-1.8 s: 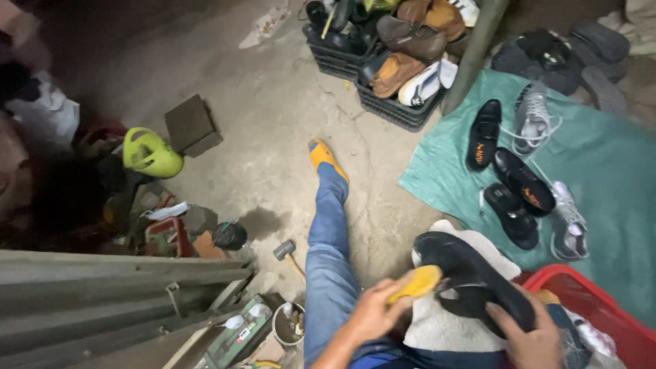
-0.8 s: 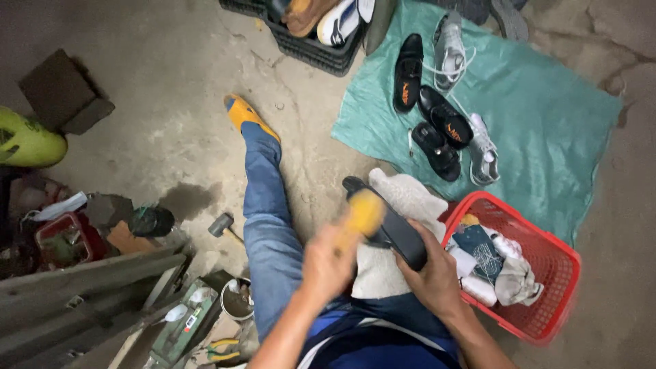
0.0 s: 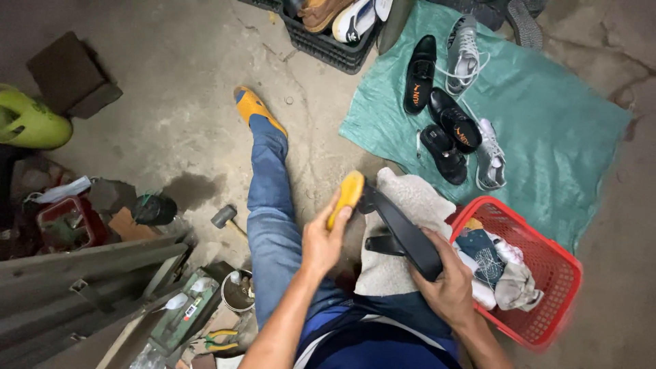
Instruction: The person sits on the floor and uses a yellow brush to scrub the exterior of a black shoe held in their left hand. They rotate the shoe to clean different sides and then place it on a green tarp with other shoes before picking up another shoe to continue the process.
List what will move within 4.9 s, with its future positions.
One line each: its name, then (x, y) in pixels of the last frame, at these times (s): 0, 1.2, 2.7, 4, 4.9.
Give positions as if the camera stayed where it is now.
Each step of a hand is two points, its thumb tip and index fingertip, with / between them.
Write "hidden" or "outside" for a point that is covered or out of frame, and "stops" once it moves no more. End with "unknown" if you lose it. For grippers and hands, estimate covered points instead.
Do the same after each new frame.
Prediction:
yellow shoe brush: (347, 199) (376, 207) (359, 197) (366, 203) (349, 200)
black leather sandal with buckle: (403, 232) (419, 237) (391, 218) (409, 224) (384, 223)
left hand: (346, 211)/(338, 189) (377, 229)/(369, 207) (368, 193)/(351, 175) (374, 197)/(358, 177) (355, 199)/(338, 170)
right hand: (412, 265)/(425, 232) (427, 270)/(443, 239) (391, 226)/(393, 192) (391, 214)/(403, 189) (382, 225)/(388, 190)

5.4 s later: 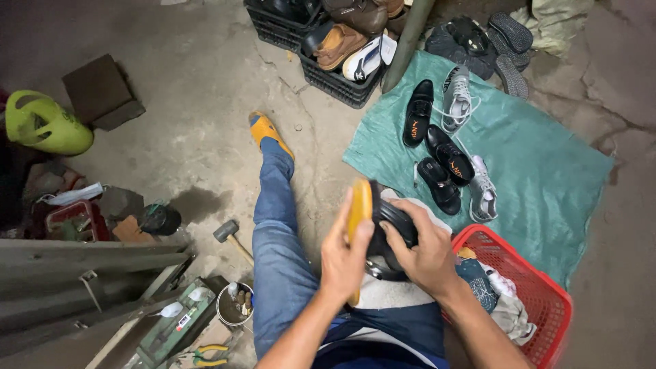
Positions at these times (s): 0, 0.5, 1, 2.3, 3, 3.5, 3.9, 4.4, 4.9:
yellow shoe brush: (361, 220) (390, 221) (417, 246) (391, 244) (381, 248) (395, 260) (376, 245) (391, 262) (379, 248)
black leather sandal with buckle: (390, 232) (408, 218) (389, 221) (425, 248) (421, 219) (438, 215) (421, 216) (424, 214) (410, 219)
left hand: (366, 224)/(350, 192) (400, 237)/(382, 200) (430, 267)/(415, 222) (397, 262)/(395, 225) (385, 262)/(381, 227) (391, 274)/(389, 242) (378, 260)/(367, 231) (387, 281)/(382, 244) (380, 266)/(372, 230)
right hand: (385, 227)/(395, 204) (406, 234)/(418, 201) (419, 250)/(422, 210) (454, 282)/(455, 249) (445, 229)/(433, 204) (481, 209)/(454, 193) (461, 197)/(424, 189) (468, 196)/(433, 184) (456, 191)/(404, 190)

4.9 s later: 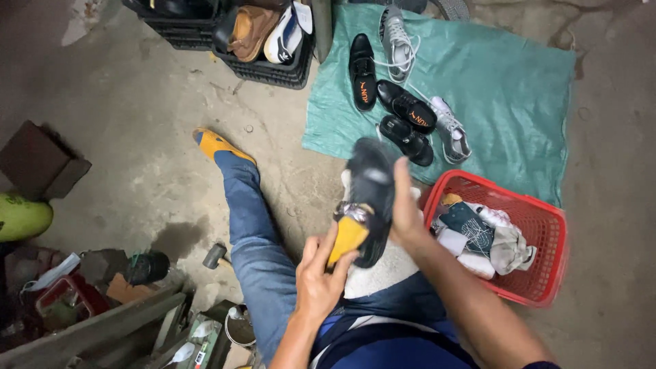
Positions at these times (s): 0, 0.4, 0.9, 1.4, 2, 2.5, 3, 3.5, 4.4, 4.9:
yellow shoe brush: (347, 238) (314, 250) (360, 259) (335, 243) (314, 243) (348, 238) (311, 246) (321, 254) (328, 243) (325, 219)
black leather sandal with buckle: (369, 199) (373, 216) (366, 255) (370, 252) (367, 241) (366, 256) (380, 267) (377, 277) (367, 264) (381, 252)
left hand: (354, 255)/(334, 223) (318, 271)/(300, 239) (353, 280)/(347, 242) (331, 266)/(323, 236) (314, 265)/(300, 234) (349, 259)/(334, 228) (313, 268)/(298, 237) (321, 274)/(308, 244) (334, 262)/(313, 230) (328, 237)/(311, 209)
right hand: (405, 156)/(356, 169) (398, 157)/(352, 184) (355, 195)/(336, 229) (363, 192)/(340, 217) (378, 186)/(357, 204) (371, 214)/(360, 204) (368, 217)/(351, 237) (356, 222)/(337, 246) (357, 221)/(355, 245) (371, 194)/(362, 204)

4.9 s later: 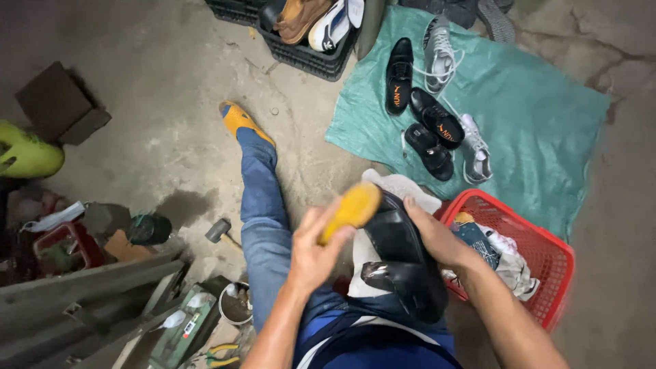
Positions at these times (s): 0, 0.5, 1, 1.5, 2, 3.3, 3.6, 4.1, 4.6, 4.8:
yellow shoe brush: (351, 211) (325, 203) (334, 191) (349, 213) (339, 215) (349, 219) (358, 223) (367, 243) (367, 215) (377, 220)
black leather sandal with buckle: (400, 254) (398, 255) (385, 250) (398, 236) (382, 232) (380, 210) (383, 202) (414, 194) (425, 198) (421, 201)
left hand: (351, 230)/(339, 199) (327, 220)/(316, 194) (333, 210)/(321, 186) (348, 234)/(337, 209) (338, 235)/(326, 211) (351, 240)/(338, 217) (357, 246)/(350, 225) (367, 260)/(356, 232) (366, 233)/(360, 213) (375, 241)/(366, 211)
right hand: (401, 195)/(386, 203) (394, 194)/(374, 211) (391, 197)/(369, 213) (392, 200)/(351, 226) (401, 176)/(367, 199) (412, 197)/(396, 188) (413, 202)/(416, 185) (452, 173)/(424, 162) (448, 156)/(432, 175) (429, 153)/(417, 185)

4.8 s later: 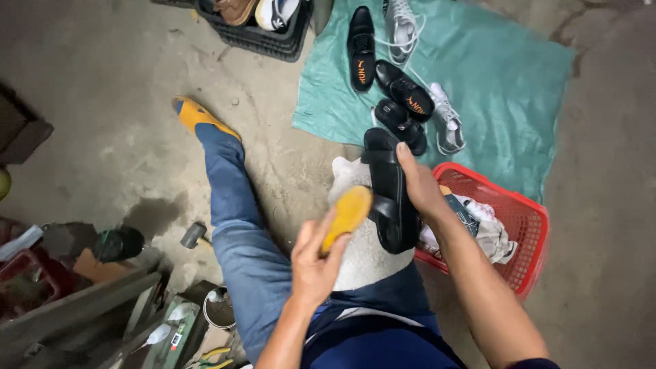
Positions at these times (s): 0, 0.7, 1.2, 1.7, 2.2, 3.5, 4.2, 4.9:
yellow shoe brush: (346, 217) (325, 211) (324, 213) (335, 197) (310, 205) (354, 249) (357, 213) (358, 223)
black leather sandal with buckle: (391, 191) (379, 186) (367, 201) (360, 200) (355, 198) (359, 197) (344, 202) (347, 201)
left hand: (347, 238)/(334, 210) (328, 228)/(317, 206) (325, 231)/(313, 203) (324, 217)/(323, 197) (299, 223)/(296, 203) (350, 269)/(343, 242) (358, 233)/(347, 207) (356, 244)/(350, 218)
right hand: (392, 141)/(386, 173) (385, 209)/(398, 159) (387, 203)/(377, 170) (377, 213)/(366, 206) (373, 194)/(370, 183) (425, 175)/(376, 172) (409, 181)/(369, 178) (418, 174)/(364, 173)

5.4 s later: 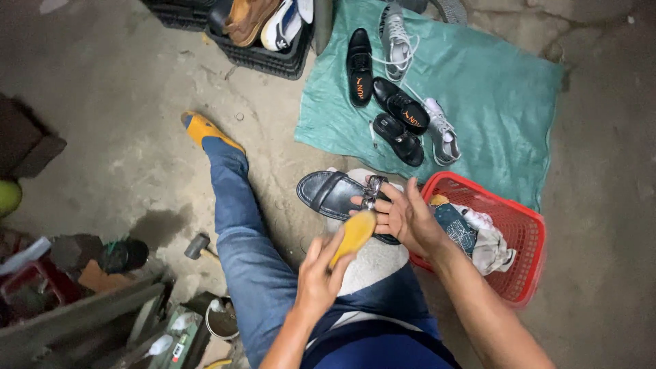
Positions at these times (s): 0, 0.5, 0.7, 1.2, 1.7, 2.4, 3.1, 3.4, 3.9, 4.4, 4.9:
yellow shoe brush: (353, 238) (330, 247) (282, 214) (315, 230) (323, 204) (324, 209) (326, 227) (340, 230) (298, 241) (359, 245) (351, 232)
black leather sandal with buckle: (347, 203) (351, 203) (351, 206) (381, 215) (381, 214) (380, 210) (372, 207) (375, 207) (375, 175) (348, 206) (369, 217)
left hand: (351, 257)/(342, 230) (332, 266)/(322, 241) (285, 230)/(271, 211) (316, 247)/(305, 224) (325, 219)/(314, 198) (324, 227)/(315, 203) (324, 247)/(316, 219) (339, 250)/(330, 223) (299, 257)/(288, 233) (357, 268)/(348, 237) (348, 260)/(340, 233)
right hand: (414, 178)/(363, 181) (415, 176)/(364, 180) (390, 186)/(366, 191) (356, 267)/(357, 227) (348, 197)/(338, 202) (360, 193)/(347, 202) (365, 268)/(360, 226) (406, 192)/(406, 166) (402, 183)/(405, 166) (370, 240)/(369, 211) (392, 250)/(397, 219)

